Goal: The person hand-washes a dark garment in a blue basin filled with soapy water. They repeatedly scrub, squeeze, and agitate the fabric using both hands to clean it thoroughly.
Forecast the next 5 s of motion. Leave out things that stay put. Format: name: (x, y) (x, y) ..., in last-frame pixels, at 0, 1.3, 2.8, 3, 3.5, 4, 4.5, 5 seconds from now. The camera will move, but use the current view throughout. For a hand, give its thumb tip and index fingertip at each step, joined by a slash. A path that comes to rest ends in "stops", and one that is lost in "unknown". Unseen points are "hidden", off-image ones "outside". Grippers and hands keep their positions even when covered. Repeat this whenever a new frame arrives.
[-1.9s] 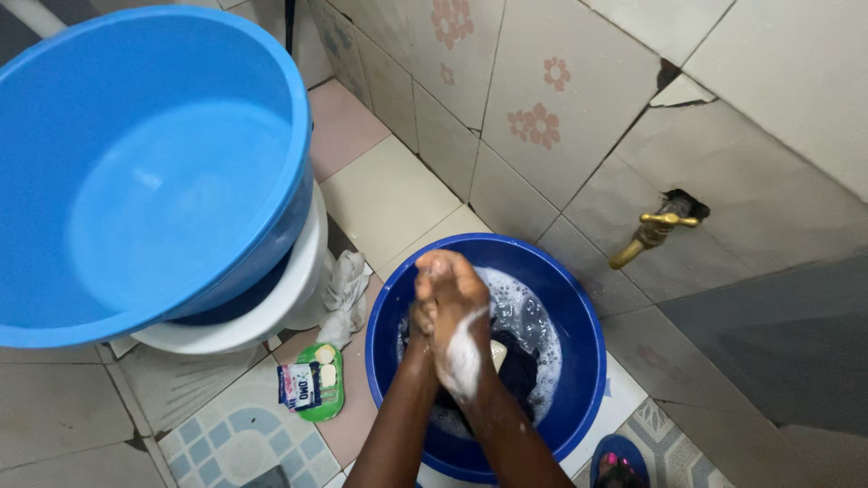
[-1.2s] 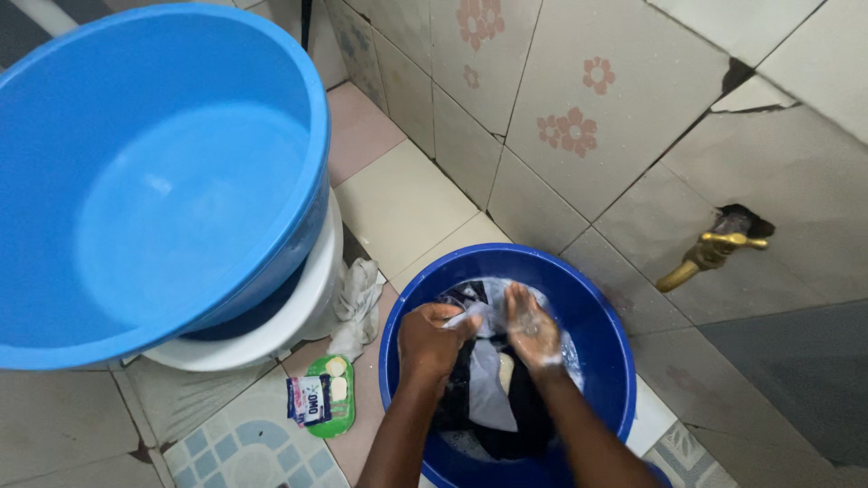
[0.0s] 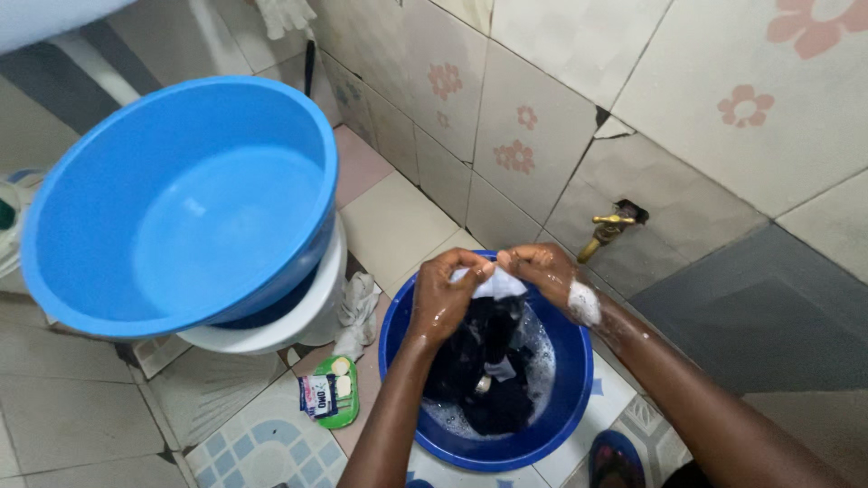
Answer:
dark garment with white trim: (486, 350) (516, 353) (478, 335) (519, 353) (476, 339) (516, 362) (499, 352) (485, 330)
left hand: (492, 266)/(486, 270) (531, 256)/(521, 287) (548, 276)/(540, 292) (531, 272)/(526, 289) (541, 278)/(538, 284) (550, 273)/(542, 283) (469, 230)/(469, 269) (457, 242)/(459, 255)
right hand: (503, 257)/(498, 278) (496, 257)/(495, 268) (506, 251)/(494, 256) (504, 250)/(492, 254) (504, 254)/(488, 256) (503, 259)/(485, 261) (492, 262)/(483, 266) (506, 258)/(501, 273)

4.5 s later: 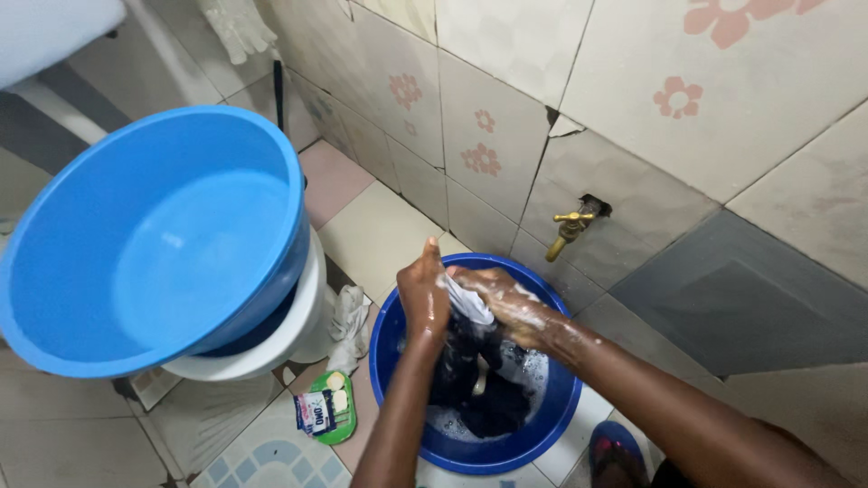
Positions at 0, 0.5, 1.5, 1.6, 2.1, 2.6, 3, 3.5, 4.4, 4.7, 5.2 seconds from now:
dark garment with white trim: (472, 361) (452, 341) (452, 357) (489, 369) (495, 376) (493, 369) (485, 366) (495, 379) (467, 348) (454, 355) (483, 367)
left hand: (433, 242)/(437, 280) (417, 256)/(423, 268) (506, 273)/(504, 280) (484, 259)/(485, 273) (503, 269)/(496, 302) (485, 258)/(484, 268) (471, 253)/(472, 276) (502, 277)/(495, 288) (408, 230)/(422, 276) (516, 277)/(515, 272) (466, 257)/(470, 275)
right hand: (458, 271)/(453, 275) (468, 268)/(468, 282) (460, 277)/(462, 293) (461, 280)/(464, 295) (479, 292)/(480, 307) (473, 289)/(473, 301) (467, 290)/(469, 297) (460, 291)/(460, 294) (472, 263)/(460, 264) (483, 280)/(491, 295) (472, 293)/(472, 301)

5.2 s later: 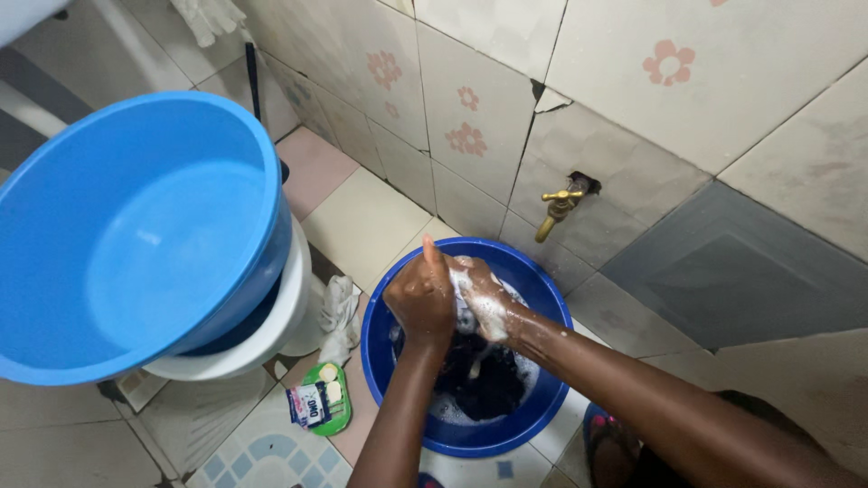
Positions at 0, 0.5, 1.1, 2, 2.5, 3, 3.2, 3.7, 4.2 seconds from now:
dark garment with white trim: (472, 355) (462, 343) (434, 321) (439, 361) (441, 368) (410, 362) (417, 354) (470, 359) (464, 359)
left hand: (448, 243)/(454, 261) (403, 253)/(421, 285) (386, 282)/(390, 281) (429, 267)/(440, 263) (442, 282)/(448, 297) (491, 292)/(486, 292) (487, 286)/(488, 284) (474, 274)/(475, 262) (485, 275)/(487, 268)
right hand: (459, 279)/(459, 287) (477, 248)/(466, 257) (519, 289)/(502, 285) (393, 250)/(394, 268) (448, 278)/(454, 291) (421, 278)/(430, 283) (424, 280)/(434, 284) (430, 280)/(438, 281) (432, 281)/(440, 281)

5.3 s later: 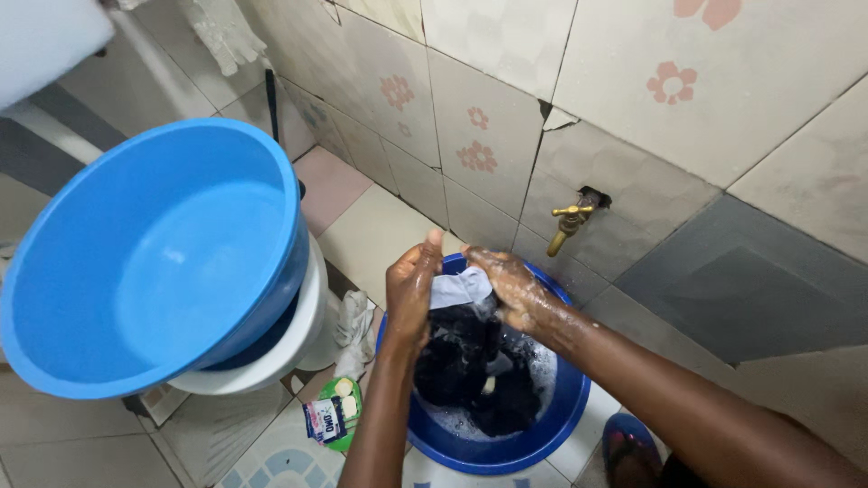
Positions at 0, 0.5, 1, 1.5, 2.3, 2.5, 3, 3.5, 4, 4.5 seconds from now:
dark garment with white trim: (467, 352) (466, 352) (453, 343) (479, 371) (484, 374) (486, 367) (449, 355) (486, 370) (445, 358) (478, 364)
left hand: (436, 237)/(438, 271) (469, 298)/(460, 296) (414, 249)/(424, 256) (494, 282)/(490, 295) (488, 288)/(487, 303) (476, 277)/(475, 297) (518, 286)/(506, 312) (474, 269)/(470, 297) (511, 301)/(511, 306) (453, 265)/(453, 288)
right hand: (466, 251)/(456, 263) (469, 266)/(478, 285) (471, 266)/(472, 275) (464, 256)/(459, 277) (461, 263)/(459, 282) (461, 264)/(461, 282) (461, 264)/(462, 279) (462, 264)/(466, 278) (462, 263)/(466, 275) (458, 265)/(446, 278)

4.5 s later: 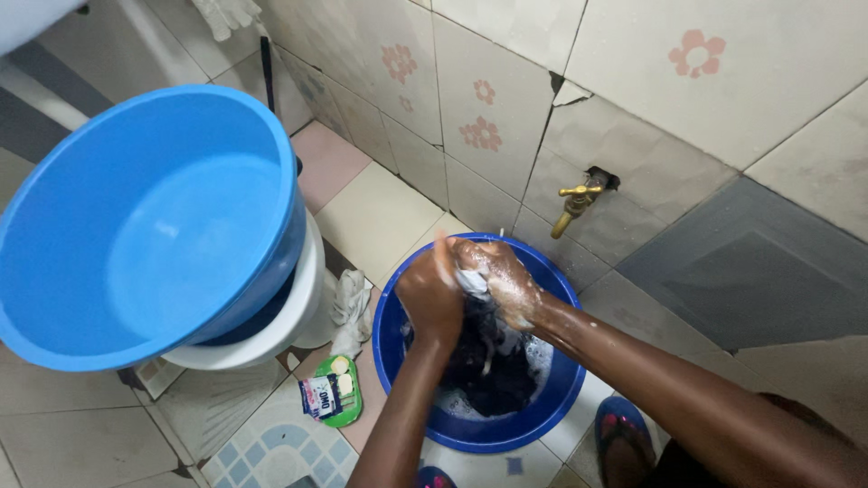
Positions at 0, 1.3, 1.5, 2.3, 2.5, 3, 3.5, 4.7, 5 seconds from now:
dark garment with white trim: (480, 344) (465, 348) (449, 344) (460, 345) (455, 345) (444, 324) (459, 331) (449, 334) (449, 339)
left hand: (456, 242)/(455, 266) (521, 264)/(512, 273) (522, 262)/(509, 279) (462, 294)/(454, 295) (425, 271)/(425, 292) (404, 251)/(400, 257) (409, 227)/(426, 243) (542, 271)/(525, 288) (513, 265)/(505, 283)
right hand: (460, 242)/(448, 256) (464, 238)/(468, 264) (462, 239)/(465, 264) (462, 260)/(485, 284) (466, 312)/(473, 304) (468, 240)/(453, 253) (466, 229)/(459, 245) (460, 244)/(449, 257) (459, 247)/(447, 256)

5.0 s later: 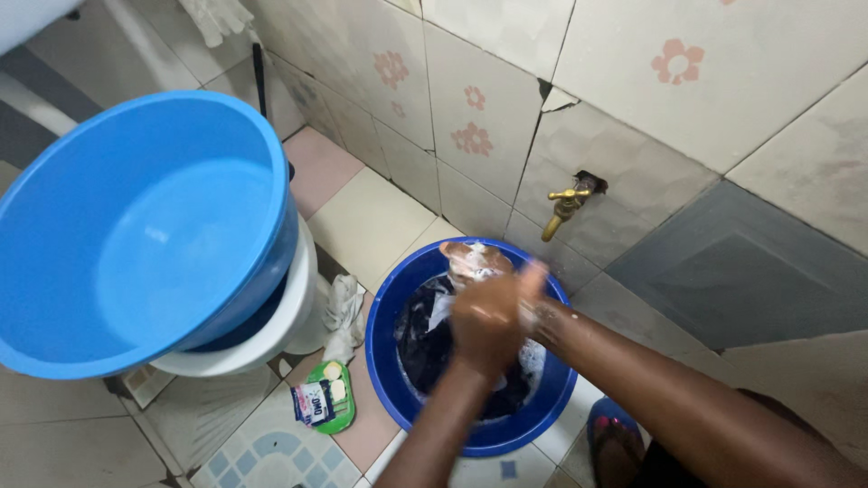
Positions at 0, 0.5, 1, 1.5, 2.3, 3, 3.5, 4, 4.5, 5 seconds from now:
dark garment with white trim: (445, 344) (482, 353) (467, 338) (471, 335) (452, 339) (446, 339) (464, 340) (477, 343) (466, 327) (454, 329)
left hand: (507, 270)/(500, 289) (500, 261)/(482, 270) (419, 221)/(426, 261) (458, 286)/(448, 278) (546, 293)/(532, 305) (535, 271)/(517, 298) (471, 276)/(462, 271) (472, 262)/(469, 250) (447, 263)/(448, 263) (418, 252)/(419, 233)
right hand: (454, 252)/(442, 262) (456, 255)/(441, 263) (456, 250)/(440, 256) (494, 218)/(488, 230) (460, 246)/(454, 263) (453, 251)/(447, 265) (472, 220)/(472, 240) (466, 244)/(457, 253) (468, 226)/(474, 228) (467, 270)/(463, 263)

